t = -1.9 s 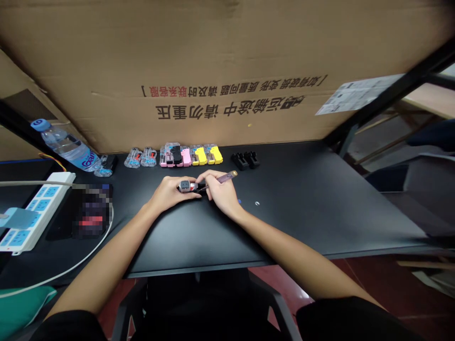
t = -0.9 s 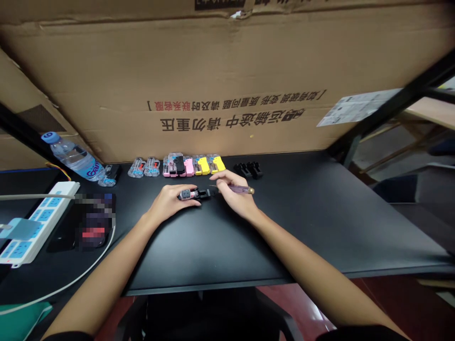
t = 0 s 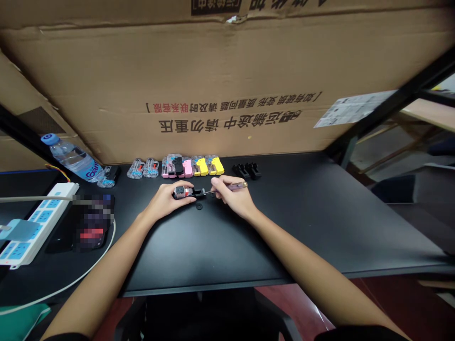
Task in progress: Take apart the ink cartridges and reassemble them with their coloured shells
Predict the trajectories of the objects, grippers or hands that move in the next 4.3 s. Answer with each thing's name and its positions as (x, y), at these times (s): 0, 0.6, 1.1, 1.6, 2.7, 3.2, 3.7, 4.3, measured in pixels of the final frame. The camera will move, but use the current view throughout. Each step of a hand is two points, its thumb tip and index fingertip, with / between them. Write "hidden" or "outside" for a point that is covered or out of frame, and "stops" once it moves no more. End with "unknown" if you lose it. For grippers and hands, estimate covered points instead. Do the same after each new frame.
purple screwdriver: (233, 187) (231, 187) (217, 193) (219, 189) (245, 178) (245, 176) (240, 178) (239, 176)
clear ink cartridge: (183, 192) (179, 190) (171, 182) (175, 183) (174, 183) (175, 185) (176, 188) (178, 187)
black cartridge shell: (199, 194) (195, 194) (185, 180) (186, 181) (187, 182) (188, 185) (189, 187) (192, 188)
small black ring: (200, 207) (200, 207) (200, 207) (200, 207) (235, 196) hidden hidden hidden
left hand: (195, 198)/(193, 188) (192, 198)/(188, 190) (183, 184)/(175, 184) (184, 186)/(174, 190) (184, 187)/(171, 192) (185, 188)/(168, 196) (188, 189)/(167, 197) (188, 196)/(182, 187)
right hand: (210, 178)/(213, 193) (212, 177)/(213, 192) (204, 187)/(202, 189) (210, 186)/(206, 193) (235, 171)/(235, 187) (238, 170)/(235, 182) (234, 174)/(232, 186) (234, 165)/(227, 177)

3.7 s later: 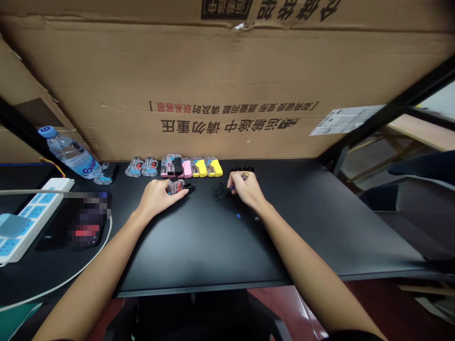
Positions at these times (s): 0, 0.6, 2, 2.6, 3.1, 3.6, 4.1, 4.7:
purple screwdriver: (238, 181) (238, 178) (214, 193) (216, 196) (246, 176) (256, 169) (248, 172) (246, 174)
clear ink cartridge: (175, 188) (177, 187) (188, 187) (187, 186) (183, 187) stops
black cartridge shell: (188, 188) (190, 189) (200, 192) (201, 193) (236, 177) (249, 172) (245, 172) (242, 172)
left hand: (186, 190)/(165, 197) (186, 196)/(181, 187) (189, 193)/(190, 186) (187, 191)/(187, 184) (185, 191)/(184, 171) (184, 191)/(184, 173) stops
right hand: (232, 176)/(230, 188) (233, 168)/(225, 179) (201, 194)/(197, 190) (205, 191)/(201, 193) (238, 177)/(243, 183) (247, 168)/(250, 171) (239, 176)/(241, 170) (241, 180)/(236, 170)

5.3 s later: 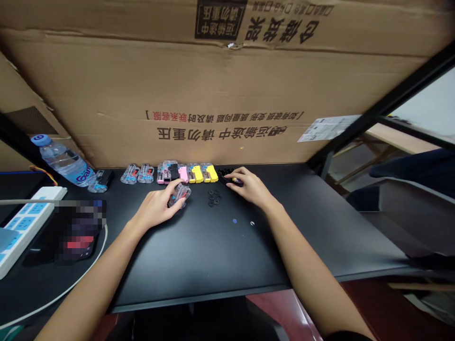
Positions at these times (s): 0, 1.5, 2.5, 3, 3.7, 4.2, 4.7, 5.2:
purple screwdriver: (235, 180) (235, 177) (219, 193) (209, 202) (225, 201) stops
clear ink cartridge: (181, 195) hidden (134, 195) stops
clear ink cartridge: (168, 169) (168, 169) (178, 188) (184, 200) (183, 208) stops
black cartridge shell: (174, 171) (174, 171) (189, 200) (197, 204) (200, 213) (201, 218) stops
left hand: (181, 199)/(183, 180) (162, 185)/(164, 179) (186, 198)/(191, 186) (181, 199)/(182, 188) (198, 223)/(197, 208) (196, 228)/(196, 213) stops
right hand: (229, 184)/(224, 178) (227, 175)/(222, 176) (204, 194)/(200, 183) (201, 208)/(199, 202) (221, 180)/(210, 199) (203, 199)/(210, 207) (203, 197)/(211, 209) (203, 198)/(211, 211)

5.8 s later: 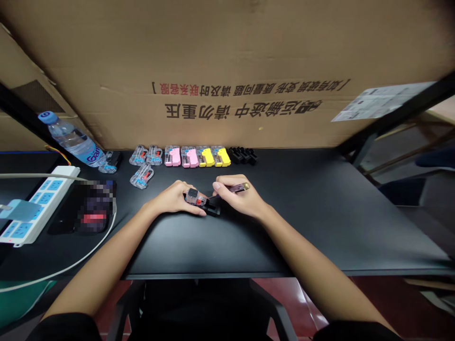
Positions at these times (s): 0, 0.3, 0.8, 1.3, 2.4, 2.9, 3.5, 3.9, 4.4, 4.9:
purple screwdriver: (235, 189) (229, 195) (231, 187) (235, 187) (238, 181) (251, 172) (246, 174) (233, 182) (234, 177) (238, 172)
clear ink cartridge: (196, 198) (195, 199) (198, 196) (194, 192) (195, 187) (192, 184) (192, 184) (186, 178) (186, 183) (190, 187)
black cartridge shell: (213, 208) (212, 209) (215, 203) (210, 197) (210, 193) (208, 188) (208, 188) (200, 181) (201, 187) (207, 193)
small black ring: hidden hidden hidden hidden hidden hidden (208, 202) (208, 202) (218, 188) hidden
left hand: (205, 216)/(208, 202) (206, 217)/(204, 206) (210, 211)/(212, 198) (205, 205)/(208, 190) (206, 200)/(205, 185) (205, 196)/(200, 184) (204, 194)/(201, 184) (195, 186)/(190, 182) (196, 191)/(191, 186) (201, 198)/(200, 184)
right hand: (212, 182)/(223, 199) (207, 187)/(225, 204) (212, 176)/(220, 199) (213, 179)/(214, 196) (220, 167)/(215, 187) (232, 158)/(228, 177) (228, 161)/(227, 181) (215, 176)/(221, 193) (221, 169)/(225, 184) (225, 165)/(224, 176)

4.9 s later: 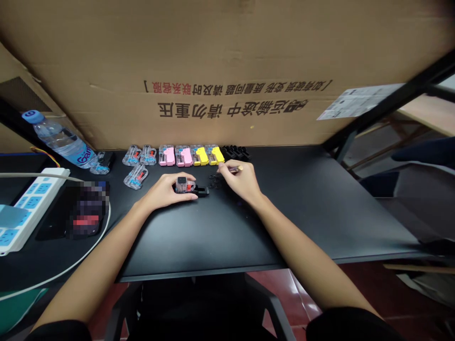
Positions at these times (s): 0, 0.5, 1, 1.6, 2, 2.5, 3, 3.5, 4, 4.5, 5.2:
purple screwdriver: (231, 170) (207, 193) (207, 195) (209, 196) (211, 197) (267, 152) (271, 153) (260, 153) (256, 154) (254, 155) (239, 159)
clear ink cartridge: (185, 186) (179, 175) (179, 174) (186, 181) (176, 174) (160, 186) hidden hidden hidden hidden hidden
black cartridge shell: (201, 191) (187, 189) (185, 191) (193, 196) (193, 195) (253, 157) (257, 155) (252, 152) stops
left hand: (196, 197)/(194, 183) (187, 175)/(182, 158) (190, 176)/(178, 178) (196, 186)/(186, 176) (185, 173)/(174, 162) (170, 176)/(165, 174) (168, 178)/(163, 181) (159, 173)/(156, 175) (160, 174)/(157, 176) (161, 173)/(157, 175) (161, 166)/(159, 167)
right hand: (218, 163)/(218, 175) (193, 192)/(190, 188) (190, 193)/(188, 190) (194, 190)/(207, 204) (197, 189)/(214, 202) (259, 156)/(272, 163) (260, 150)/(264, 159) (251, 156)/(251, 147) (248, 158)/(249, 145) (248, 158)/(245, 149) (240, 162)/(232, 150)

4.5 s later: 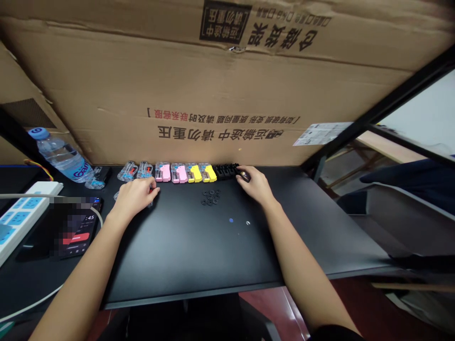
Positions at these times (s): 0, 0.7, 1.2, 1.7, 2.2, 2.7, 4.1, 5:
purple screwdriver: (243, 174) (230, 177) (211, 198) (218, 193) (201, 205) (217, 195) (221, 199) (223, 197)
ink cartridge with pink shell: (163, 172) (163, 172) (165, 173) (170, 186) (185, 201) (191, 191) (190, 210) (191, 211)
left hand: (157, 188)/(153, 190) (157, 182)/(155, 183) (172, 192)/(174, 188) (175, 192)/(176, 192) (184, 209)/(185, 195) (173, 178)/(179, 182) (196, 224)/(195, 209) (197, 225)/(196, 209)
right hand: (238, 176)/(235, 168) (231, 180)/(223, 169) (201, 200)/(198, 194) (208, 191)/(205, 192) (193, 209)/(187, 198) (198, 196)/(196, 190) (200, 196)/(203, 207) (203, 188)/(200, 207)

